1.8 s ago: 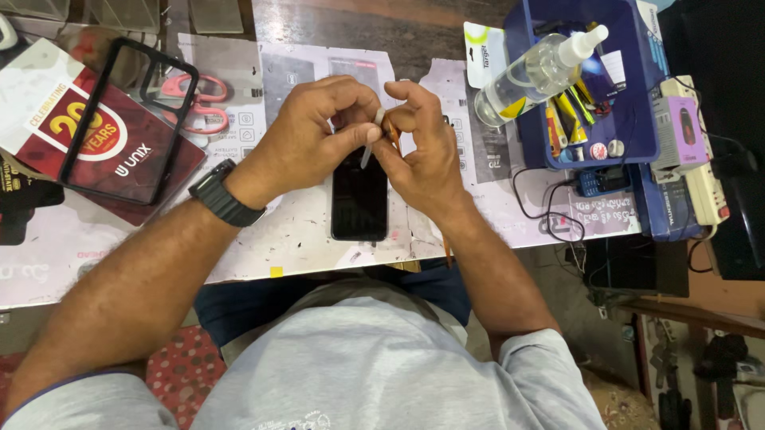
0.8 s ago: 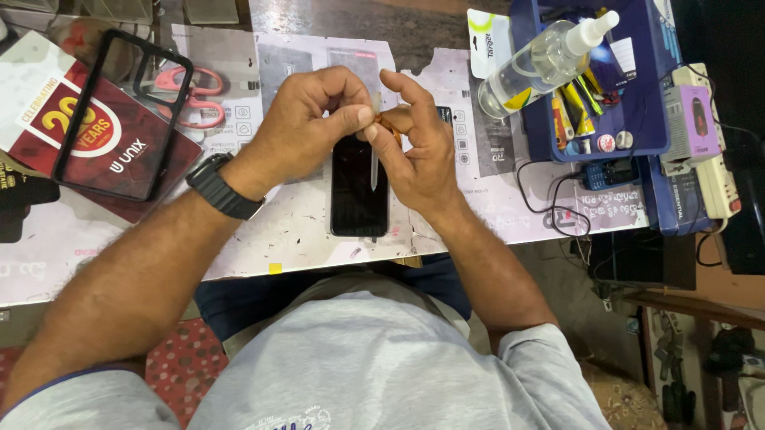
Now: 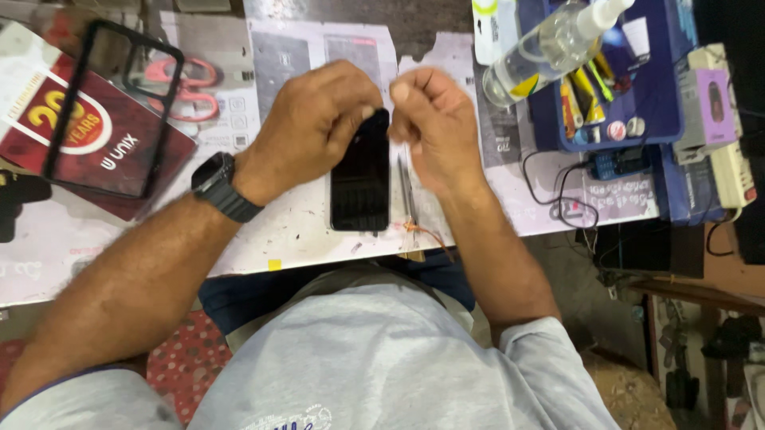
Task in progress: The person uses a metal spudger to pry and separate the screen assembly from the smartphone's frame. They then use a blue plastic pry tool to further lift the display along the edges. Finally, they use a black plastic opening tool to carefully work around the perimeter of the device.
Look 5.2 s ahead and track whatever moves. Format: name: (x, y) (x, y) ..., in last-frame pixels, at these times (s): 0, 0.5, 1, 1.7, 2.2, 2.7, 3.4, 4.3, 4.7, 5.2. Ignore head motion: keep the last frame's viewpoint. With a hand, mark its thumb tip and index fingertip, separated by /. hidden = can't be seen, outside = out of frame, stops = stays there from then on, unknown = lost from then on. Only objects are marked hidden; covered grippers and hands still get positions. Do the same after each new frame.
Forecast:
black smartphone: (360, 171) (360, 171) (360, 171) (360, 171) (360, 171) (358, 169) (371, 158) (389, 144) (373, 147) (372, 165)
gray pen with pin and orange string: (405, 188) (403, 201) (435, 146) (430, 106) (437, 116) (427, 136) (463, 149) (477, 108) (456, 44) (450, 47)
left hand: (367, 104)/(375, 98) (362, 115)/(357, 114) (397, 173)/(386, 165) (381, 166)/(366, 155) (369, 138)/(360, 144) (353, 145)/(315, 113) (373, 148)/(369, 137) (379, 133)/(396, 116) (395, 138)/(411, 80) (391, 179)/(391, 70)
right hand: (400, 85)/(396, 86) (401, 220)/(410, 178) (431, 157)/(435, 116) (420, 112)/(430, 106) (387, 142)/(390, 123) (397, 169)/(392, 159) (412, 174)/(407, 167) (434, 137)/(428, 134) (424, 82)/(421, 82) (417, 99)/(419, 88)

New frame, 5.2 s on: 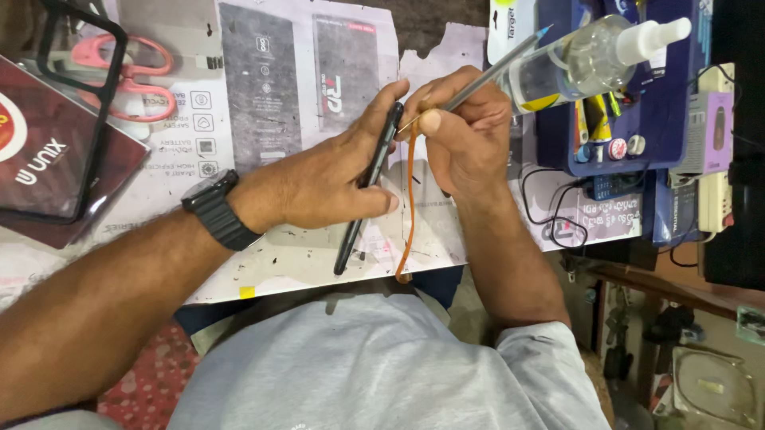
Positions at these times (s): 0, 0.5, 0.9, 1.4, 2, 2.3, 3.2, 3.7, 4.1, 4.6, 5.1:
black smartphone: (368, 188) (387, 172) (377, 161) stops
gray pen with pin and orange string: (484, 79) (476, 67) (498, 100) (497, 155) (478, 170) (470, 162) (474, 154) (471, 156) (468, 159) (465, 157) (462, 162)
left hand: (389, 205)/(396, 73) (418, 224)/(395, 66) (421, 213)/(380, 48) (424, 215)/(377, 48) (421, 213)/(370, 48) (422, 208)/(366, 46) (419, 201)/(370, 47) (421, 202)/(371, 43) (418, 202)/(376, 41) stops
right hand: (429, 119)/(431, 106) (433, 118)/(434, 105) (427, 137)/(438, 118) (421, 135)/(439, 129) (408, 136)/(423, 134) (407, 127)/(416, 126) (409, 126)/(420, 122) (409, 126)/(417, 123) stops

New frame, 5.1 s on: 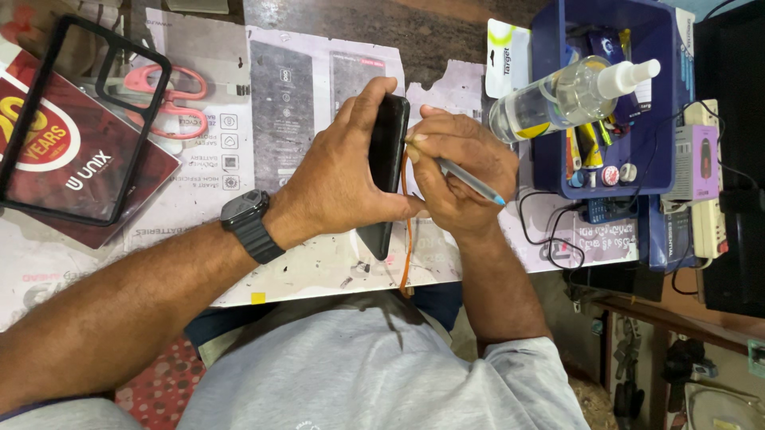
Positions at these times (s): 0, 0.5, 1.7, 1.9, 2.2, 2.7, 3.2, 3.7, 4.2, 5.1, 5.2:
black smartphone: (386, 173) (357, 154) (386, 139) (386, 141) (378, 147) (388, 139) (391, 136) (392, 136) (395, 136) (405, 131) (408, 129)
gray pen with pin and orange string: (461, 174) (449, 119) hidden hidden hidden hidden hidden hidden hidden hidden hidden
black SIM card tray: hidden hidden hidden hidden hidden (347, 90) (352, 86) (353, 86) (352, 86) (352, 100) (331, 133)
left hand: (418, 210)/(388, 77) (379, 160)/(377, 63) (345, 84)/(362, 70) (347, 87)/(357, 65) (339, 94)/(340, 67) (328, 79)/(336, 68) (341, 73)/(338, 89) (339, 72)/(341, 89) (331, 71)/(331, 82) (333, 85)/(336, 100) (314, 116)/(315, 119)
right hand: (415, 145)/(421, 142) (454, 165)/(458, 140) (401, 146)/(389, 132) (396, 146)/(388, 130) (384, 159)/(380, 138) (401, 149)/(393, 131) (405, 143)/(395, 128) (407, 140)/(395, 125) (409, 136)/(396, 124) (421, 132)/(407, 116) (423, 133)/(410, 115)

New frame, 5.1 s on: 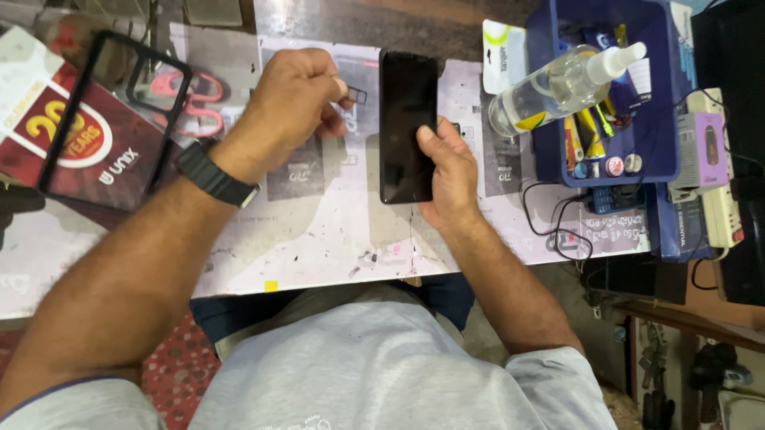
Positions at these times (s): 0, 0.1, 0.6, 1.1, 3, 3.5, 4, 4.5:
black smartphone: (408, 127) (410, 125) (394, 125) (397, 127) hidden hidden hidden (367, 134)
black SIM card tray: (354, 94) (336, 128) (290, 146) hidden (285, 156) (285, 156) (285, 156) hidden
left hand: (338, 85)/(341, 99) (322, 115)/(323, 119) (274, 138)/(256, 127) (330, 116)/(328, 113) unknown
right hand: (423, 127)/(409, 113) (425, 128)/(412, 112) (412, 130)/(399, 118) (412, 124)/(395, 115) (413, 270)/(416, 233) (371, 283)/(365, 201) (318, 228)/(314, 180) (468, 179)/(474, 149)

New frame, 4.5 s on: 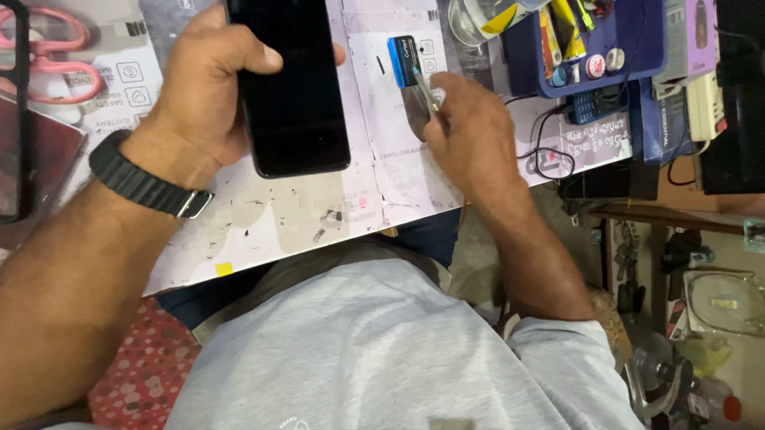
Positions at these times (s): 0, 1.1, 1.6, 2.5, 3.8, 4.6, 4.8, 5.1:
black smartphone: (290, 78) (336, 104) (348, 120) (347, 132) (345, 144) (340, 137) (339, 134) (336, 129)
left hand: (267, 60)/(311, 17) (302, 79)/(290, 7) (319, 95)/(289, 59) (305, 99)/(287, 70) (283, 94)/(271, 88) (286, 89)/(270, 93) (292, 81)/(272, 97) (305, 99)/(288, 91)
right hand: (431, 116)/(434, 77) (336, 147)/(330, 31) (354, 164)/(332, 49) (362, 165)/(308, 80) (352, 177)/(312, 83) (351, 173)/(308, 79) (346, 167)/(308, 76) (359, 128)/(310, 74)

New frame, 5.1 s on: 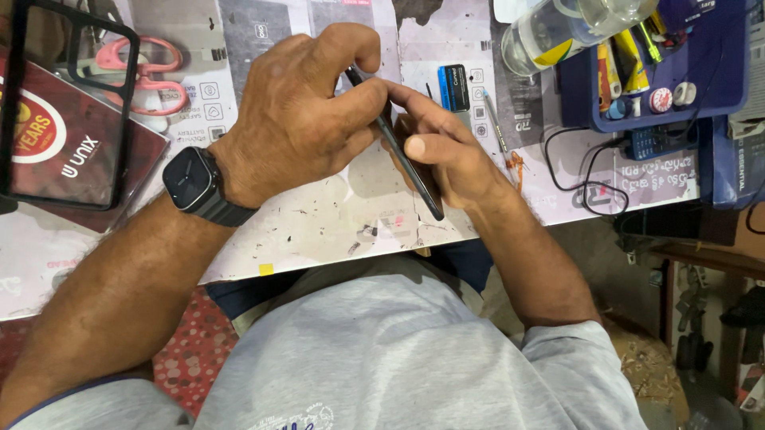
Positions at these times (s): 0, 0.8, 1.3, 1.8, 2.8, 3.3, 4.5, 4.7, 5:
black smartphone: (396, 143) (407, 149) (398, 145) (395, 128) (416, 99) (411, 134) (448, 119) (416, 124) (402, 118)
left hand: (371, 114)/(358, 106) (404, 169)/(404, 140) (414, 171)/(418, 174) (431, 199)/(419, 209) (429, 203)/(427, 211) (390, 126)/(366, 84) (410, 173)/(393, 113) (392, 150)/(381, 59) (378, 119)/(378, 42)
right hand: (417, 144)/(376, 90) (414, 140)/(378, 88) (418, 130)/(384, 77) (423, 124)/(388, 74) (434, 111)/(404, 64) (416, 187)/(397, 69) (452, 189)/(419, 54) (416, 185)/(400, 55) (400, 175)/(404, 56)

